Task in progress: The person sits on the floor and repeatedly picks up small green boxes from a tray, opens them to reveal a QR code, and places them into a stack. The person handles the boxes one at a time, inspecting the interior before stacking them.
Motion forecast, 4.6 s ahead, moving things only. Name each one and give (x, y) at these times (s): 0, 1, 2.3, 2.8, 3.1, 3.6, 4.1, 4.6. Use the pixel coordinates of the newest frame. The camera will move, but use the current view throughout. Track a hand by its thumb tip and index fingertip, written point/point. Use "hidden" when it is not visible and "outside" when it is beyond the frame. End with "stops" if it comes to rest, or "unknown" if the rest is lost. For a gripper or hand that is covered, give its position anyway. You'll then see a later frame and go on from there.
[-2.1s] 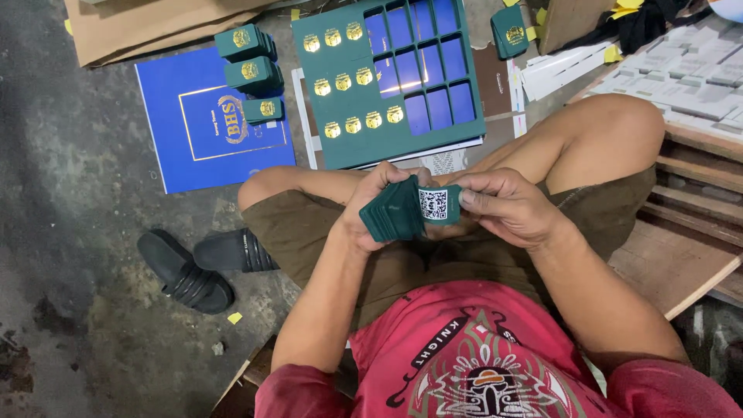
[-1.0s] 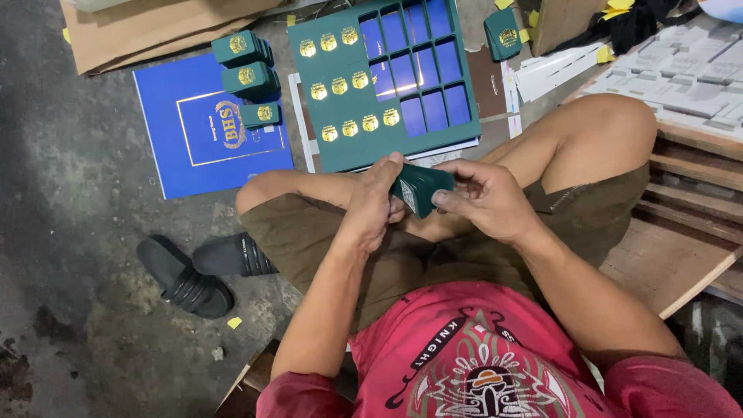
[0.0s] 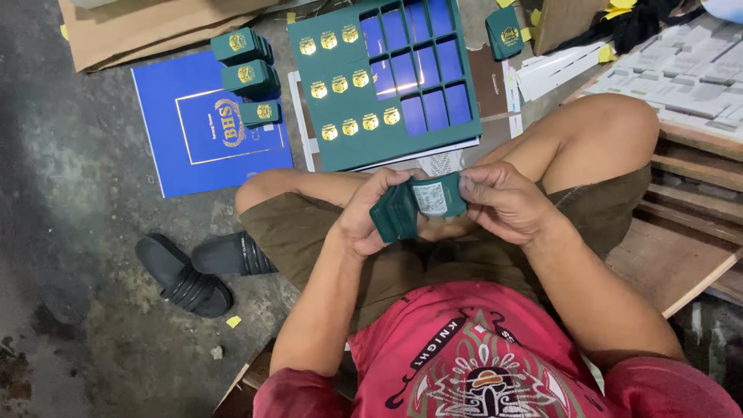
bundle of green tags with gold emblem and QR code: (416, 204) (350, 204) (234, 122) (236, 121) (250, 118) stops
left hand: (403, 173)/(418, 182) (329, 206)/(338, 196) (230, 179)/(209, 169) (231, 177)/(220, 167) (263, 166)/(258, 155) (380, 157)/(360, 92) (384, 163)/(360, 92) (387, 164)/(360, 93)
right hand: (457, 181)/(449, 188) (369, 225)/(375, 204) (250, 127)/(239, 122) (262, 132)/(243, 118) (310, 127)/(297, 104) (389, 136)/(405, 112) (393, 126)/(392, 130) (385, 106)/(393, 117)

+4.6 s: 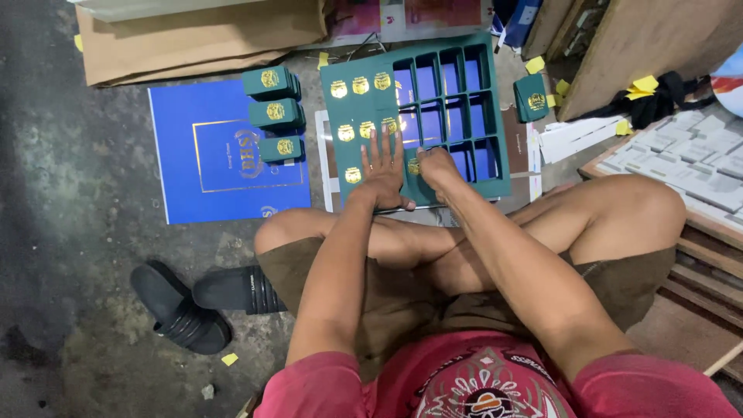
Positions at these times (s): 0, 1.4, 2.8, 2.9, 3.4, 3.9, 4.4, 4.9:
bundle of green tags with gold emblem and QR code: (417, 171) (416, 166) (408, 162) (407, 163) (402, 161) (399, 170) (401, 168) (410, 170)
stack of green die-cut sheets with grid openings: (414, 122) (414, 122) (416, 115) (417, 116) (411, 114) (416, 117) (420, 120) (435, 132)
left hand: (416, 204)/(397, 133) (397, 159)/(382, 159) (416, 151)/(409, 157) (418, 154)/(415, 158) (416, 156)/(414, 161) (408, 175)/(394, 164) (408, 175)/(400, 175) (425, 179)/(414, 170)
right hand: (420, 148)/(424, 157) (416, 137)/(426, 147) (425, 138)/(422, 152) (423, 140)/(422, 152) (420, 141)/(418, 154) (424, 139)/(416, 155) (416, 156)/(425, 153) (440, 171)/(433, 153)

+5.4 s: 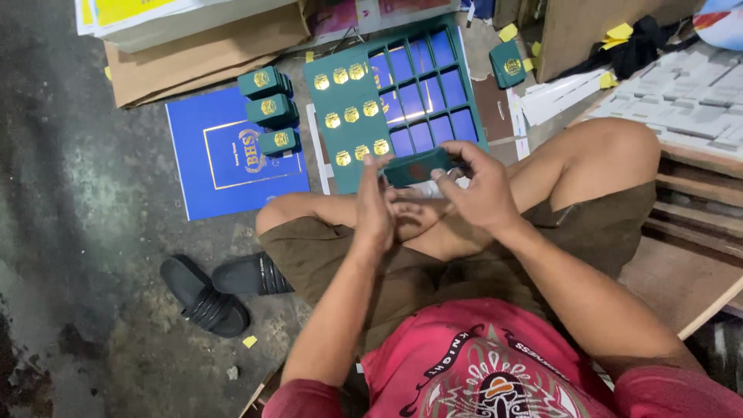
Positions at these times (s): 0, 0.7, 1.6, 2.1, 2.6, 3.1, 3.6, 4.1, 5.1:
bundle of green tags with gold emblem and QR code: (416, 170) (424, 194) (422, 211) (424, 198) (416, 201) (428, 211) (427, 219) (423, 222) (420, 225)
left hand: (365, 154)/(393, 153) (405, 161)/(412, 172) (414, 175)/(424, 186) (409, 203)/(418, 175) (396, 164)/(389, 167) (406, 182)/(421, 189) (412, 184)/(429, 191) (413, 185)/(430, 199) (412, 190)/(425, 202)
right hand: (438, 175)/(438, 148) (444, 202)/(443, 184) (459, 203)/(455, 199) (454, 198)/(439, 182) (430, 213)/(426, 190) (455, 205)/(447, 199) (462, 205)/(454, 206) stops

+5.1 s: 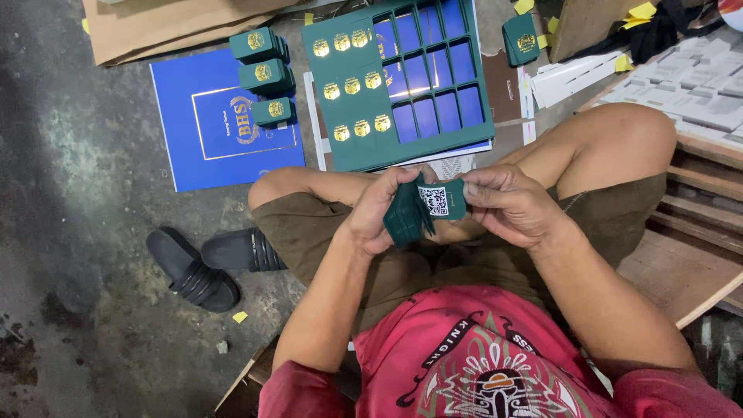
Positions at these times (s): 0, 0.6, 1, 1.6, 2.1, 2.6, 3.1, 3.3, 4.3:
bundle of green tags with gold emblem and QR code: (421, 208) (420, 193) (359, 198) (233, 122) (225, 122) (229, 119) (245, 117) stops
left hand: (414, 171)/(427, 183) (402, 158)/(407, 173) (354, 188)/(352, 181) (218, 191)/(208, 178) (210, 187)/(207, 177) (215, 183)/(213, 174) (241, 171)/(241, 162) (281, 122)/(281, 115) (307, 89)/(301, 90)
right hand: (468, 188)/(457, 188) (449, 180)/(431, 179) (381, 211)/(379, 192) (248, 139)/(246, 120) (249, 129)/(234, 117) (255, 128)/(238, 116) (293, 124)/(279, 98) (416, 70)/(420, 40) (462, 32)/(465, 15)

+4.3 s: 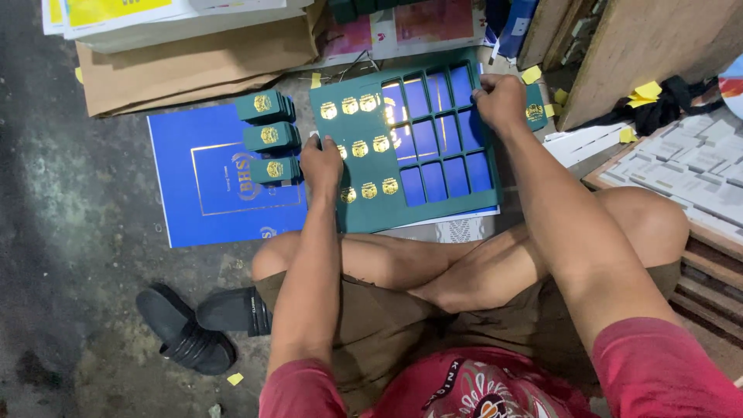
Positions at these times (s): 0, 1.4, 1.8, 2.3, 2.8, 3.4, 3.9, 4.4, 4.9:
left hand: (327, 139)/(318, 138) (354, 130)/(353, 110) (368, 128)/(355, 106) (373, 138)/(362, 114) (374, 129)/(359, 112) (347, 121)/(323, 103) (357, 126)/(328, 108) (369, 125)/(352, 108) (365, 134)/(360, 108)
right hand: (479, 94)/(481, 78) (367, 115)/(384, 99) (374, 115)/(384, 101) (370, 121)/(383, 99) (383, 133)/(381, 94) (380, 126)/(380, 92) (379, 127)/(376, 93) (379, 128)/(384, 94) (377, 136)/(381, 95)

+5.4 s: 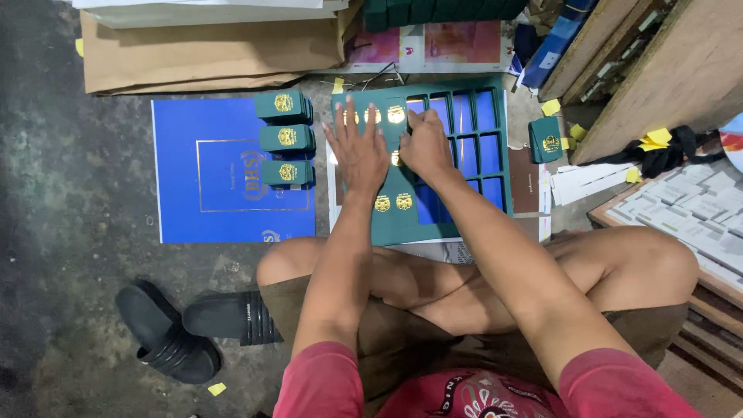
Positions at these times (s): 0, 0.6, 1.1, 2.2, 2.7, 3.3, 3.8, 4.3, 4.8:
left hand: (377, 131)/(374, 105) (377, 121)/(374, 97) (377, 124)/(374, 102) (372, 128)/(372, 105) (372, 127)/(372, 105) (370, 133)/(373, 102) (365, 130)/(368, 101) (394, 112)/(378, 120) (401, 123)/(377, 119)
right hand: (403, 135)/(409, 111) (400, 132)/(416, 104) (403, 121)/(411, 111) (400, 124)/(398, 127) (385, 107)/(395, 107) (380, 108)/(392, 112) (390, 112)/(392, 113) (391, 116)/(391, 117) (406, 104)/(398, 120)

